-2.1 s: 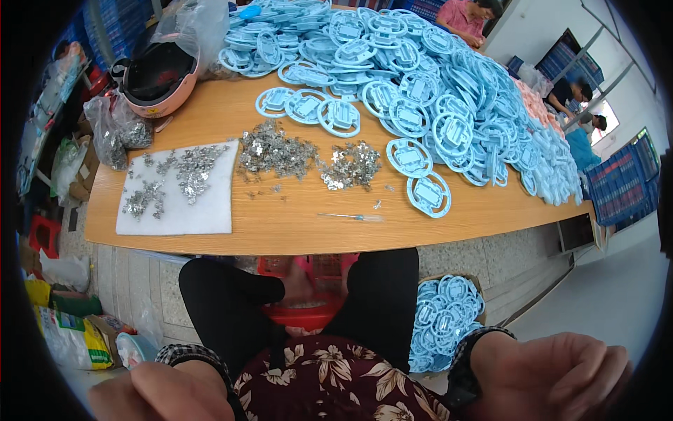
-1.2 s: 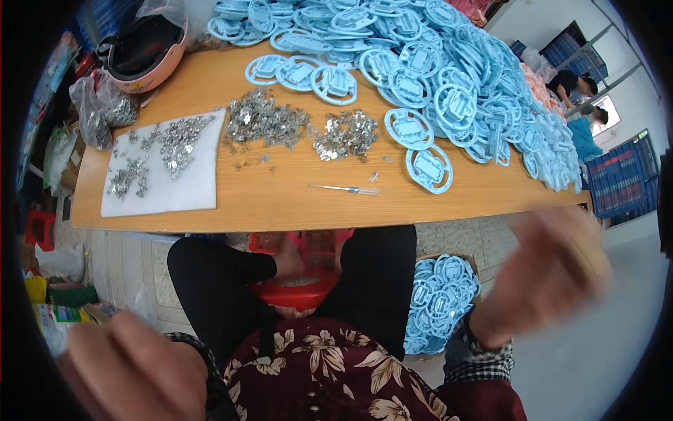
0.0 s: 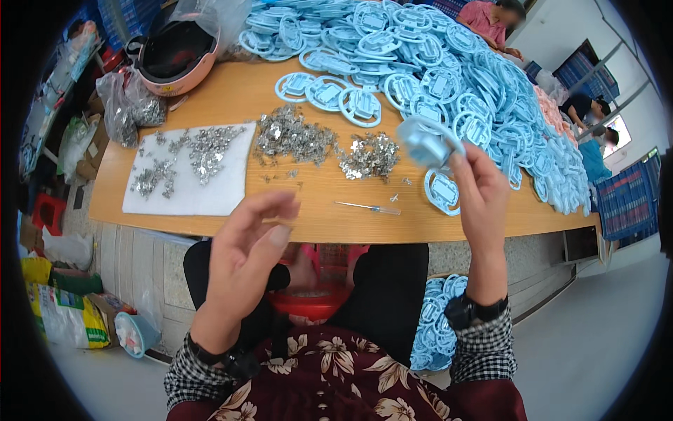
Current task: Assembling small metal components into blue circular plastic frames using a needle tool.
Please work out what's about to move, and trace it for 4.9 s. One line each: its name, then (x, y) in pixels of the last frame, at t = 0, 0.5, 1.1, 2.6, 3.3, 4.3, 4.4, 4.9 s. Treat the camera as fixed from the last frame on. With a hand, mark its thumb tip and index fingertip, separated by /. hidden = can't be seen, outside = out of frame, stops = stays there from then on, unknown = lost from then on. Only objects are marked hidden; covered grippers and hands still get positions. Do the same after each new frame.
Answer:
blue circular plastic frame: (429, 142) (297, 255) (290, 264) (283, 283) (302, 271) (301, 266) (301, 266) (306, 265)
needle tool: (371, 207) (361, 206) (314, 172) (345, 211) hidden hidden hidden hidden
left hand: (283, 229)/(288, 201) (284, 233)/(297, 230) (282, 235)/(298, 240) (320, 253)/(318, 246) (292, 243)/(304, 238) (291, 236)/(306, 221) stops
right hand: (454, 159)/(453, 144) (373, 217)/(369, 205) (311, 181)/(317, 175) (335, 241)/(339, 240) (429, 235)/(429, 236) (324, 253)/(328, 245) (324, 251)/(327, 244) (334, 252)/(339, 246)

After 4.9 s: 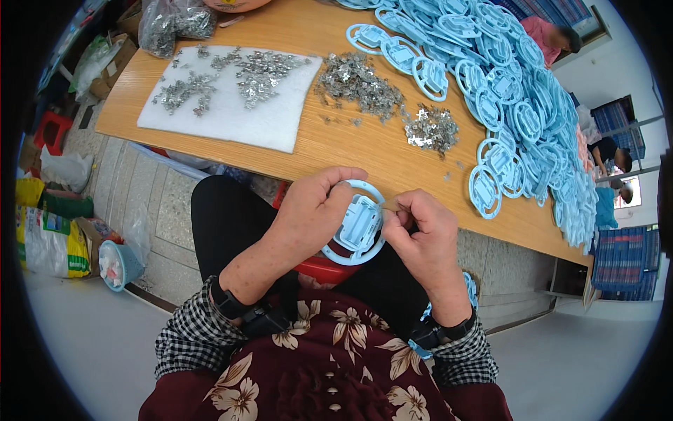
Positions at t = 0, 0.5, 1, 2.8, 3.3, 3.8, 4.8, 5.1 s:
blue circular plastic frame: (354, 222) (354, 222) (354, 220) (345, 217) (358, 205) (306, 212) (326, 214) (341, 210)
needle tool: hidden hidden (381, 214) (405, 191) hidden hidden (367, 141) (382, 175)
small metal clip: hidden hidden hidden hidden hidden hidden (353, 142) (361, 157)
left hand: (345, 188)/(359, 180) (344, 187)/(358, 180) (348, 185)/(361, 180) (357, 197)/(372, 206) (337, 184)/(350, 177) (310, 185)/(320, 178) (330, 168)/(340, 176) (355, 163)/(359, 175)
right hand: (387, 215)/(396, 209) (382, 218)/(388, 212) (384, 219)/(392, 214) (366, 202)/(376, 187) (380, 216)/(378, 192) (350, 164)/(353, 170) (365, 147)/(370, 143) (371, 171)/(376, 160)

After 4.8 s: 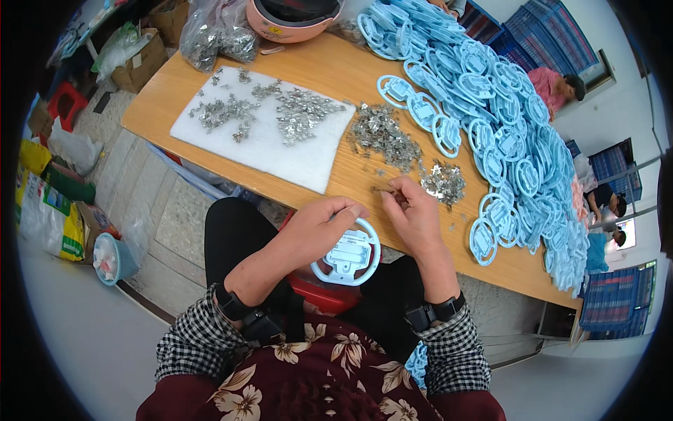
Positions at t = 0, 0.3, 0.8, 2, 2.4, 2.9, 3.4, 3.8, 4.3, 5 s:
blue circular plastic frame: (346, 252) (360, 250) (356, 254) (371, 226) (369, 233) (365, 206) (322, 224) (324, 245) (297, 238) (307, 232)
needle tool: (387, 191) (400, 223) (416, 210) (421, 237) (418, 242) (421, 222) (398, 193) (378, 172) (366, 164) (347, 151)
small metal clip: (374, 189) (383, 205) (388, 222) (388, 243) (389, 248) (394, 224) (383, 204) hidden hidden hidden
small metal clip: hidden hidden hidden hidden hidden hidden hidden hidden (317, 136) (323, 161)
left hand: (355, 211)/(361, 219) (377, 210)/(378, 220) (381, 227)/(372, 231) (356, 198)/(364, 183) (373, 216)/(377, 192) (359, 234)/(358, 202) (294, 203)/(312, 196) (308, 218)/(322, 213) (280, 211)/(297, 204) (297, 191)/(309, 188)
right hand: (385, 196)/(390, 192) (391, 218)/(397, 210) (399, 222)/(400, 224) (398, 243)/(393, 242) (398, 247)/(394, 245) (400, 225)/(396, 226) (390, 205)/(394, 203) (370, 178)/(370, 168) (325, 139)/(330, 139) (327, 160)/(328, 166)

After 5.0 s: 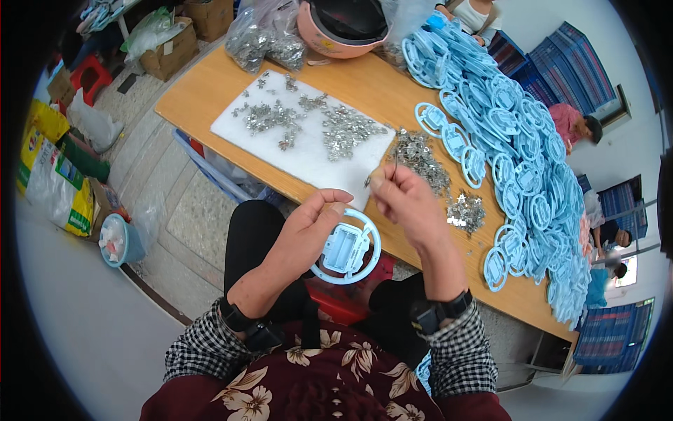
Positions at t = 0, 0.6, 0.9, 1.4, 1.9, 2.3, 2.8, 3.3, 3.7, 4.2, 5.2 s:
blue circular plastic frame: (345, 246) (395, 273) (390, 273) (383, 276) (394, 279) (395, 296) (390, 297) (393, 275) (393, 281) (389, 272) (404, 248)
needle tool: (392, 175) (443, 258) (442, 265) (443, 267) (444, 270) (446, 273) (439, 282) (466, 270) (438, 287) (410, 281) (434, 256)
small metal clip: (368, 181) (420, 266) (415, 270) (410, 275) (427, 278) (421, 273) (418, 280) (439, 268) (414, 273) hidden hidden
left hand: (341, 206)/(350, 204) (398, 245)/(406, 233) (390, 242)/(395, 241) (384, 244)/(390, 245) (400, 257)/(404, 257) (416, 279)/(414, 270) (414, 287)/(411, 277) (395, 242)/(404, 238) (394, 250)/(405, 244) (387, 243)/(397, 237) (401, 216)/(409, 213)
right hand: (373, 180)/(372, 186) (424, 267)/(416, 268) (424, 270)/(420, 270) (416, 279)/(413, 276) (436, 281)/(430, 277) (426, 277)/(424, 275) (422, 285)/(424, 287) (447, 271)/(442, 273) (416, 280)/(421, 276) (406, 282)/(414, 266) (436, 266)/(439, 251)

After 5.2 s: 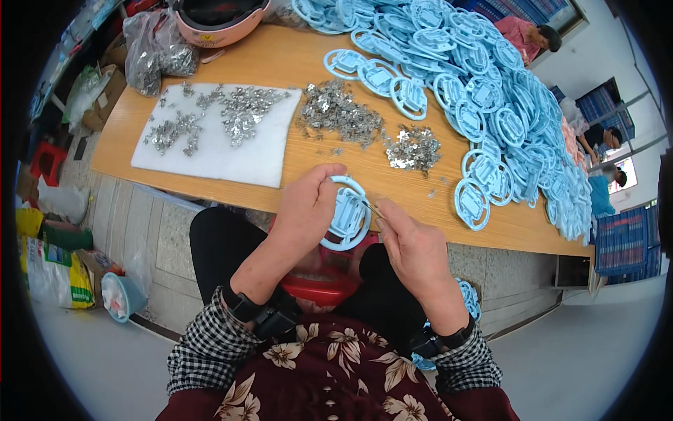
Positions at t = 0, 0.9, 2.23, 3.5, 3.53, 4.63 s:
blue circular plastic frame: (345, 213) (345, 216) (345, 213) (332, 225) (331, 227) (337, 217)
needle tool: (376, 213) hidden hidden (379, 201) (379, 202) (346, 201)
left hand: (327, 178)/(339, 172) (326, 182)/(337, 175) (327, 180)/(339, 174) (337, 209)/(361, 208) (336, 209)/(361, 208) (338, 210)/(328, 176)
right hand: (383, 223)/(380, 204) (382, 215)/(363, 196) (380, 214)/(367, 195) (355, 213)/(359, 216) (357, 212)/(360, 215) (369, 221)/(357, 201)

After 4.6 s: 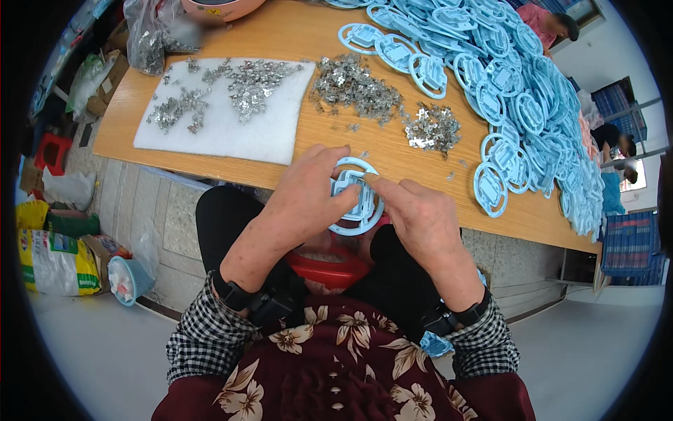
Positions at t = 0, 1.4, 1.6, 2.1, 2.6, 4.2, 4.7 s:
blue circular plastic frame: (352, 197) (366, 205) (383, 218) (352, 208) (345, 220) (360, 232) (425, 240)
needle tool: (363, 180) (407, 177) (422, 161) (388, 213) (388, 218) (427, 226) (468, 220)
left hand: (354, 189)/(344, 152) (355, 182)/(364, 167) (365, 198)/(382, 181) (359, 204)/(388, 199) (351, 222)/(385, 206) (367, 218)/(396, 225) (396, 237)/(397, 214)
right hand: (386, 201)/(375, 180) (408, 189)/(403, 176) (425, 180)/(410, 169) (393, 219)/(401, 190) (386, 227)/(378, 195) (430, 235)/(415, 228) (455, 237)/(445, 223)

